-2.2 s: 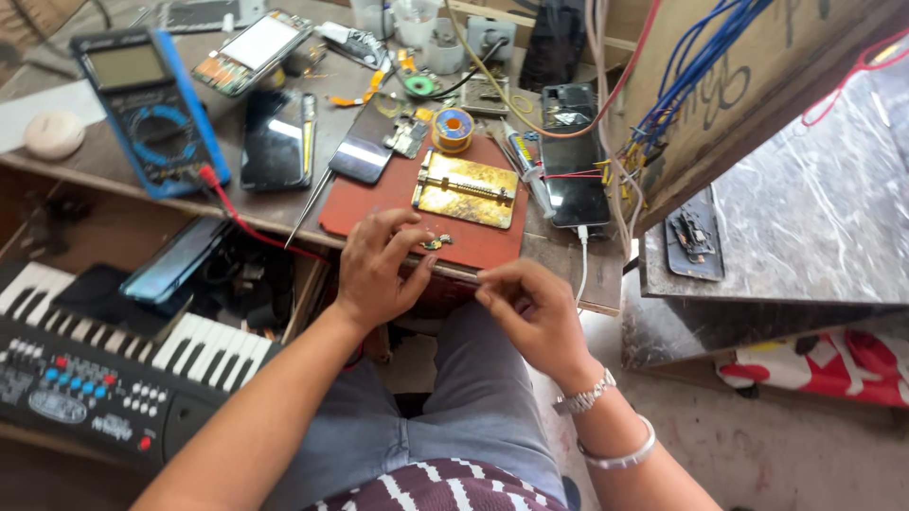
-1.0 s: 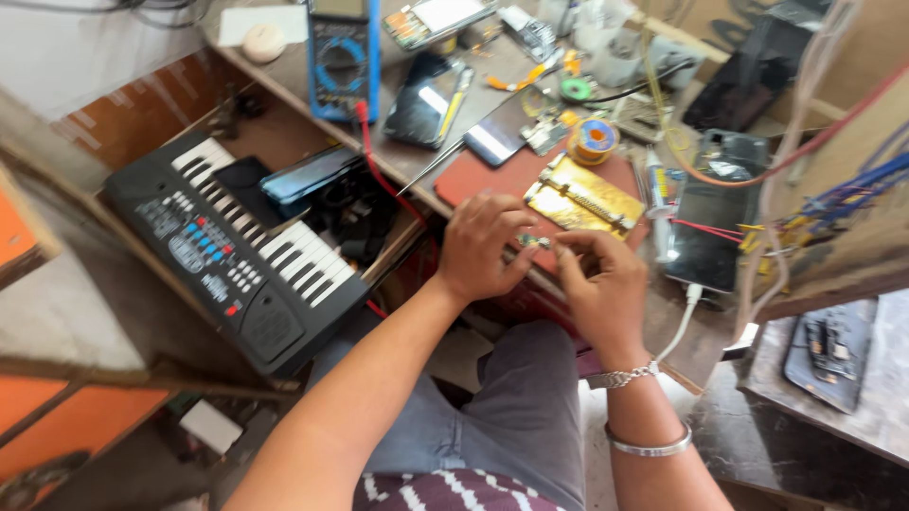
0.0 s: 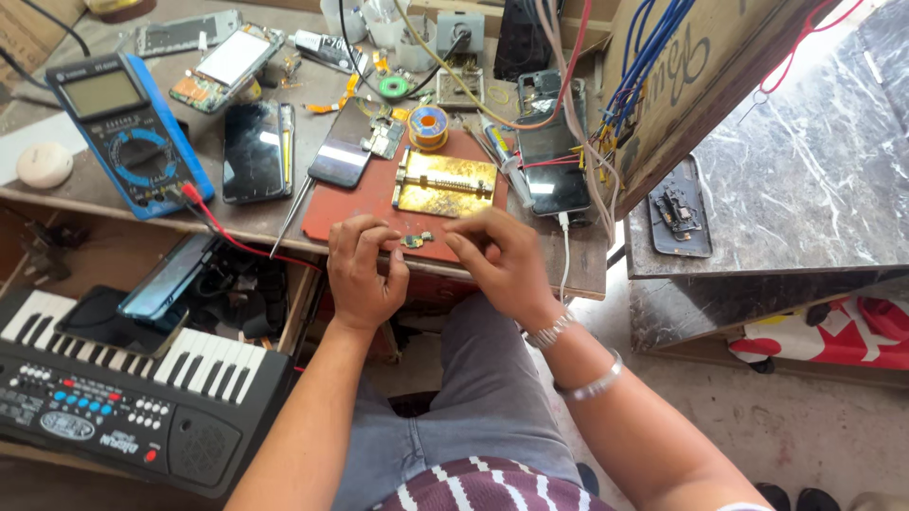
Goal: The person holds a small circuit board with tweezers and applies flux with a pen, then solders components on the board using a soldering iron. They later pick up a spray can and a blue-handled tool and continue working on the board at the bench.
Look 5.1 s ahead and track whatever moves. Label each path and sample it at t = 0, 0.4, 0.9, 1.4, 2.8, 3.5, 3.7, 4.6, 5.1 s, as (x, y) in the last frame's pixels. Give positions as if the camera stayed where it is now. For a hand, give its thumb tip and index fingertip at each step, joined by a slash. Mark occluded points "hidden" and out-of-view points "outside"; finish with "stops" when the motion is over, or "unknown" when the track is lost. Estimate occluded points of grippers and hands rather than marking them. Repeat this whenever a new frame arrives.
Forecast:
left hand: (396, 250)/(394, 234) (398, 249)/(396, 235) (399, 246)/(396, 235) (395, 248)/(390, 238) (203, 72)/(196, 67) unknown
right hand: (458, 240)/(456, 234) (573, 238)/(583, 232) (559, 230)/(572, 223) (566, 231)/(575, 227) (412, 224)/(436, 239) (418, 209)/(441, 228) (425, 206)/(448, 228) (410, 210)/(432, 231) (427, 217)/(439, 215)

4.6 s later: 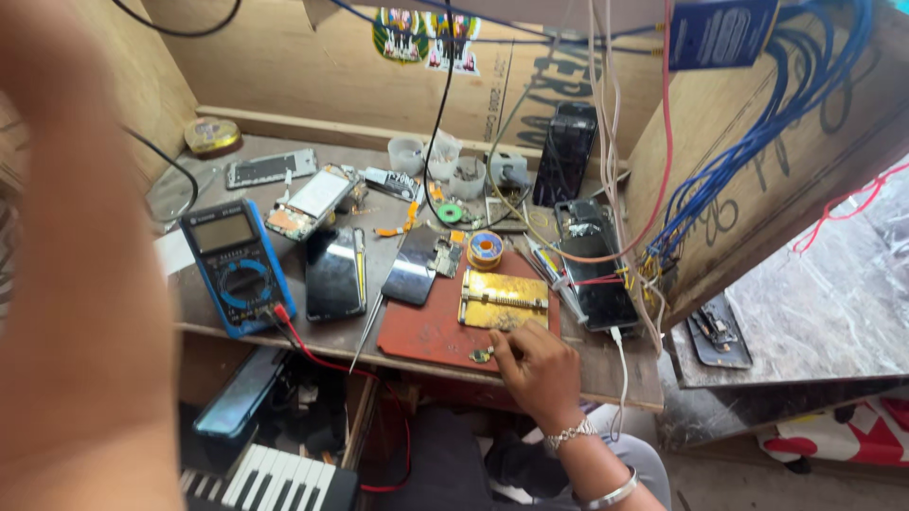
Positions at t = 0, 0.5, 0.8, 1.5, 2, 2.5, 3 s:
right hand: (493, 333)/(510, 352) (506, 339)/(515, 336) (514, 335)/(521, 332) (540, 341)/(541, 336) (529, 344)/(530, 340) (537, 380)/(540, 371) outside

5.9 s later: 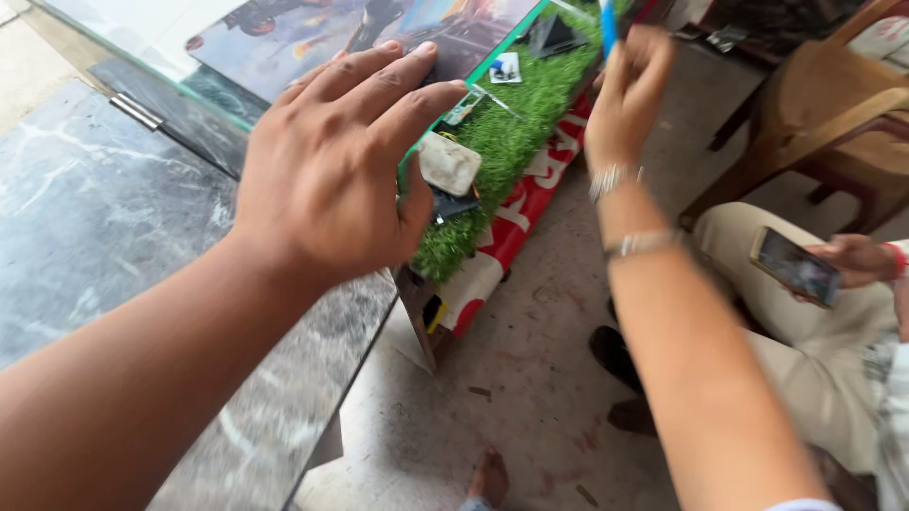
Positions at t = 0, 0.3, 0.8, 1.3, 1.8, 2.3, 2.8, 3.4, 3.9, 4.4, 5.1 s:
blue-handled brush: (609, 28) (560, 324) outside hidden hidden hidden hidden hidden hidden hidden hidden
left hand: (405, 161)/(453, 81) (415, 174)/(445, 42) unknown
right hand: outside (569, 338)/(561, 317) outside unknown

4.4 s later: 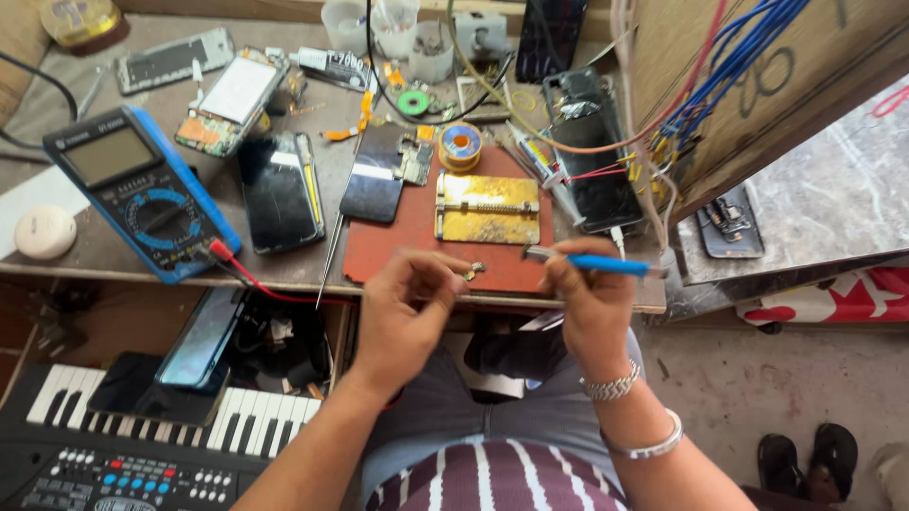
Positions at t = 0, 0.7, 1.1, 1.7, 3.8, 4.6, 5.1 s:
blue-handled brush: (594, 263) (538, 251) (524, 252) (537, 255) (539, 273) (547, 273) (551, 263)
left hand: (455, 280)/(449, 275) (466, 283)/(457, 259) (472, 276)/(461, 241) (470, 275)/(456, 242) unknown
right hand: (554, 263)/(562, 248) (506, 244)/(510, 233) (499, 245)/(497, 233) (512, 245)/(511, 233) (515, 262)/(518, 245) (525, 265)/(527, 246) (525, 260)/(528, 244)

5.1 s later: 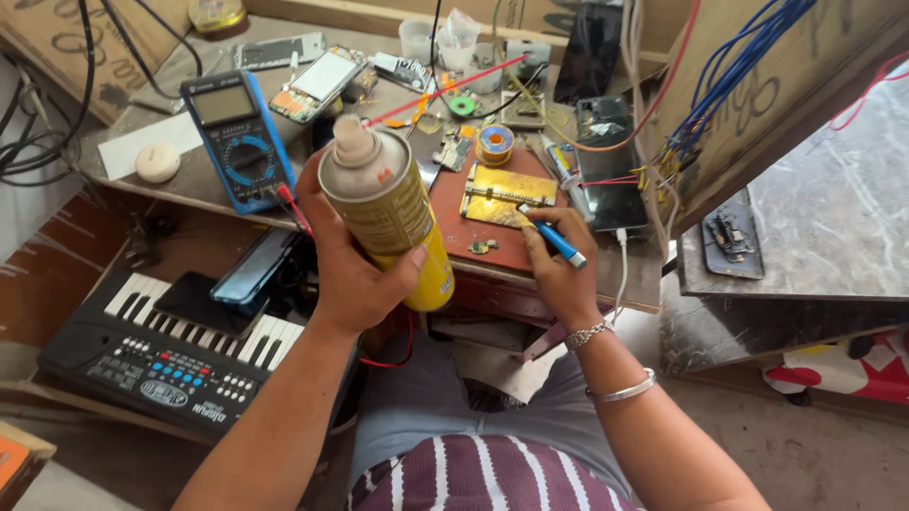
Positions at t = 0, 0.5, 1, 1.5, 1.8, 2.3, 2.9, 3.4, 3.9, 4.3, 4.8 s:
small circuit board: (483, 246) (483, 246) (483, 246) (483, 246) (483, 246) (483, 246) (483, 246) (483, 246) (491, 249) (511, 239) (506, 237)
blue-handled brush: (552, 237) (546, 239) (561, 230) (557, 233) (557, 234) (556, 234) (557, 233) (568, 229) (584, 221) (585, 223) (598, 205)
yellow spray can with red straw: (393, 220) (394, 179) (406, 178) (375, 171) (357, 156) (380, 165) (390, 160) stops
left hand: (415, 249)/(332, 156) (416, 198)/(355, 118) (436, 179)/(374, 87) (394, 155)/(359, 87) (360, 132)/(316, 58) (395, 150)/(366, 81) (397, 152)/(366, 63) (475, 258)/(468, 208) (481, 253)/(478, 200) (502, 245)/(503, 206) (424, 161)/(376, 134)
right hand: (530, 231)/(534, 219) (522, 230)/(525, 219) (534, 222)/(537, 209) (529, 226)/(532, 211) (529, 228)/(532, 213) (529, 227)/(530, 213) (529, 226)/(531, 212) (542, 223)/(544, 208) (561, 215)/(562, 199) (561, 218)/(562, 202) (566, 201)/(570, 185)

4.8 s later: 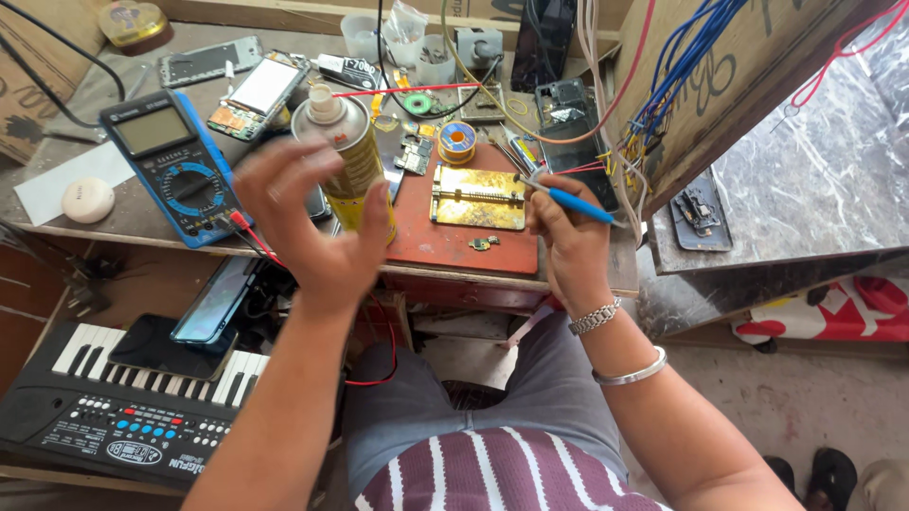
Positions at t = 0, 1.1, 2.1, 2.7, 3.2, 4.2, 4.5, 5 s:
blue-handled brush: (571, 200) (556, 112) (556, 115) (557, 115) (555, 121) (549, 132) (560, 228) (538, 260)
left hand: (388, 181)/(331, 161) (378, 125)/(336, 89) stops
right hand: (539, 199)/(541, 181) (529, 101)/(523, 91) stops

